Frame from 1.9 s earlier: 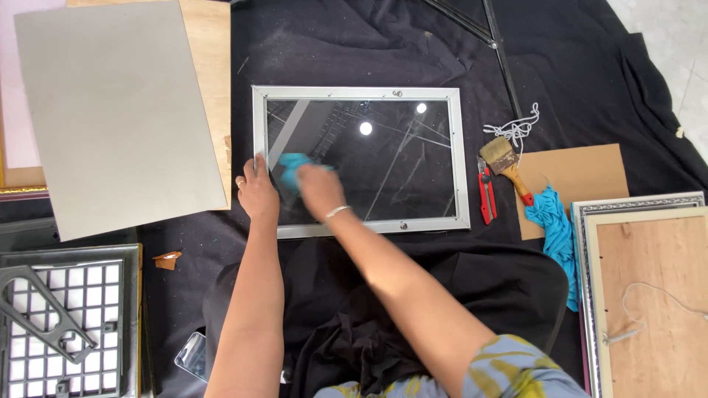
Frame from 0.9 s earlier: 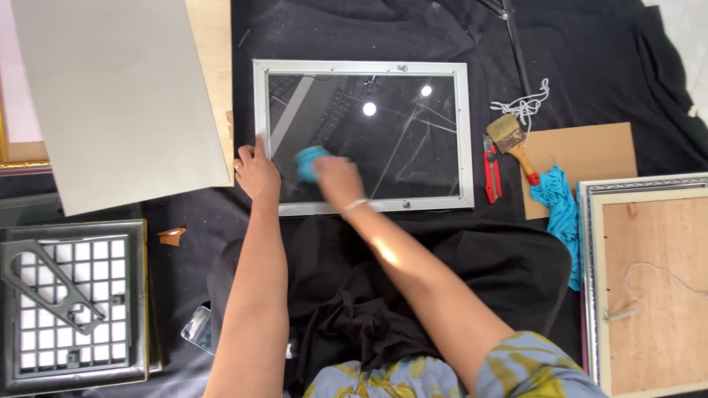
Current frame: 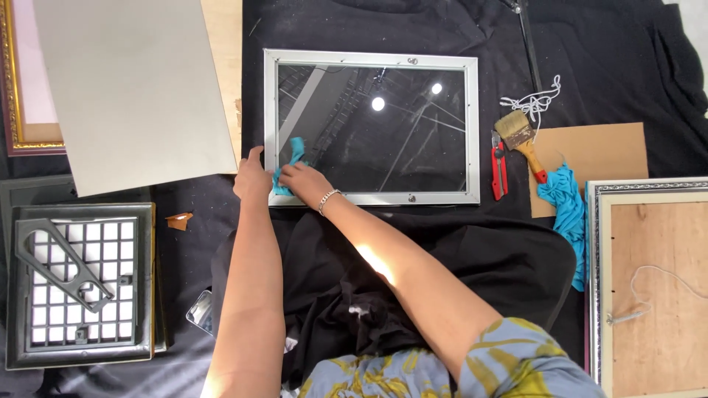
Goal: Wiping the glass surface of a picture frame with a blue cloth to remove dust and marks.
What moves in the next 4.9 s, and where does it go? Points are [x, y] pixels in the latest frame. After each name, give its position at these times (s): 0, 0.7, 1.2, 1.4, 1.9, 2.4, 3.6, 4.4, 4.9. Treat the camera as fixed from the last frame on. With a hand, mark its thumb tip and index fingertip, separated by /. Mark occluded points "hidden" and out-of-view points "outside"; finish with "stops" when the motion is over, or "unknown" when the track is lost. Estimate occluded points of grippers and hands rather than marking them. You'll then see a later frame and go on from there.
small blue wiping cloth: [288, 168] [411, 160] [301, 158] [404, 130] [312, 133] [432, 105] [459, 93] [363, 125] [356, 139]
right hand: [289, 179]/[284, 180] [411, 174]/[401, 166] [315, 167]/[312, 166] [411, 144]/[404, 135] [310, 149]/[306, 147] [433, 112]/[434, 104] [455, 100]/[463, 88] [369, 133]/[370, 127] [348, 155]/[350, 144]

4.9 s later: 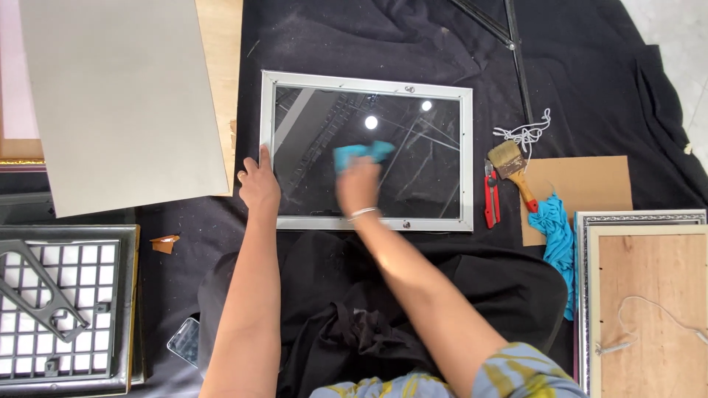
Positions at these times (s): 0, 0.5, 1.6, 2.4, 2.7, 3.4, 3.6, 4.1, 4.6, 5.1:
small blue wiping cloth: [360, 156] [391, 186] [415, 178] [361, 178] [343, 172] [381, 179] [308, 166] [390, 163] [330, 171] [389, 167]
left hand: [263, 178]/[263, 150] [265, 182]/[265, 149] [286, 210]/[270, 199] [368, 191]/[370, 176] [331, 170]/[335, 166] [397, 178]/[404, 175] [305, 162]/[298, 153] [403, 174]/[408, 162] [329, 170]/[325, 167] [413, 180]/[403, 164]
right hand: [351, 171]/[353, 160] [397, 196]/[393, 187] [421, 190]/[415, 189] [402, 180]/[393, 164] [472, 179]/[470, 175] [459, 181]/[462, 167] [463, 182]/[462, 166] [459, 180]/[457, 167] [462, 182]/[459, 170] [466, 181]/[477, 163]

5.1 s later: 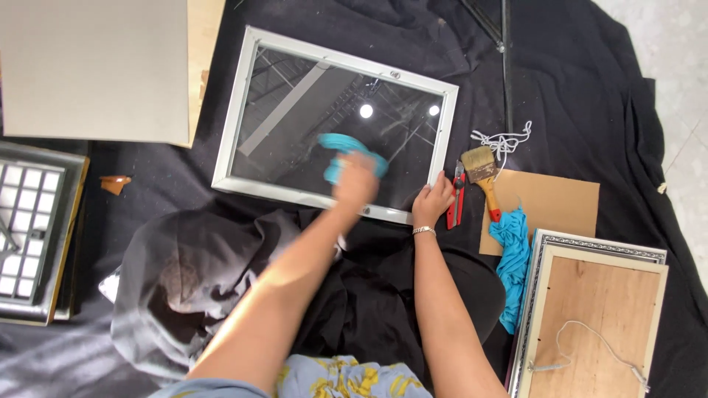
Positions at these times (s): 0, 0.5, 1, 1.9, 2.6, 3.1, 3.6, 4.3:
small blue wiping cloth: [352, 158] [305, 130] [367, 139] [388, 111] [292, 82] [412, 127] [276, 95] [274, 128]
left hand: [374, 175]/[367, 157] [303, 142]/[307, 130] [375, 157]/[376, 146] [395, 133]/[399, 118] [285, 88]/[286, 72] [401, 130]/[413, 128] [278, 114]/[278, 106] [259, 133]/[268, 126]

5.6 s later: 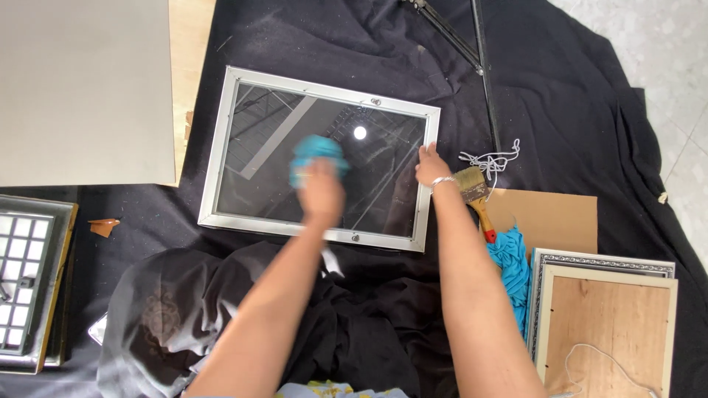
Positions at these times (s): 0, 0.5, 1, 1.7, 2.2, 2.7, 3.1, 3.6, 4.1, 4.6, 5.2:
small blue wiping cloth: [317, 159] [322, 185] [339, 189] [261, 188] [388, 185] [289, 137] [354, 148] [305, 116] [350, 130] [392, 133] [359, 133]
left hand: [326, 181]/[328, 167] [303, 183]/[317, 183] [319, 197]/[330, 196] [241, 194]/[254, 190] [389, 198]/[397, 196] [282, 149]/[290, 134] [360, 163]/[364, 140] [295, 128]/[303, 106] [358, 141]/[360, 123] [379, 137]/[392, 129] [354, 147]/[357, 139]
right hand: [418, 168]/[424, 147] [429, 161]/[427, 141] [424, 156]/[429, 136] [429, 157]/[431, 136] [429, 157]/[431, 138] [436, 155]/[439, 141] [439, 157]/[437, 147] [440, 157]/[438, 155] [438, 158]/[436, 156] [443, 160]/[438, 157] [437, 161]/[436, 162]

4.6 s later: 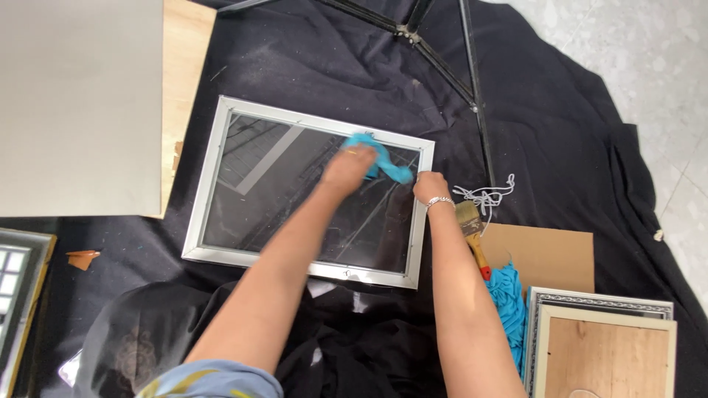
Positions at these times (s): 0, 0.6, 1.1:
small blue wiping cloth: [374, 156] [340, 155] [323, 156]
left hand: [362, 160]/[374, 151] [336, 168]/[339, 161] [307, 153]/[314, 148]

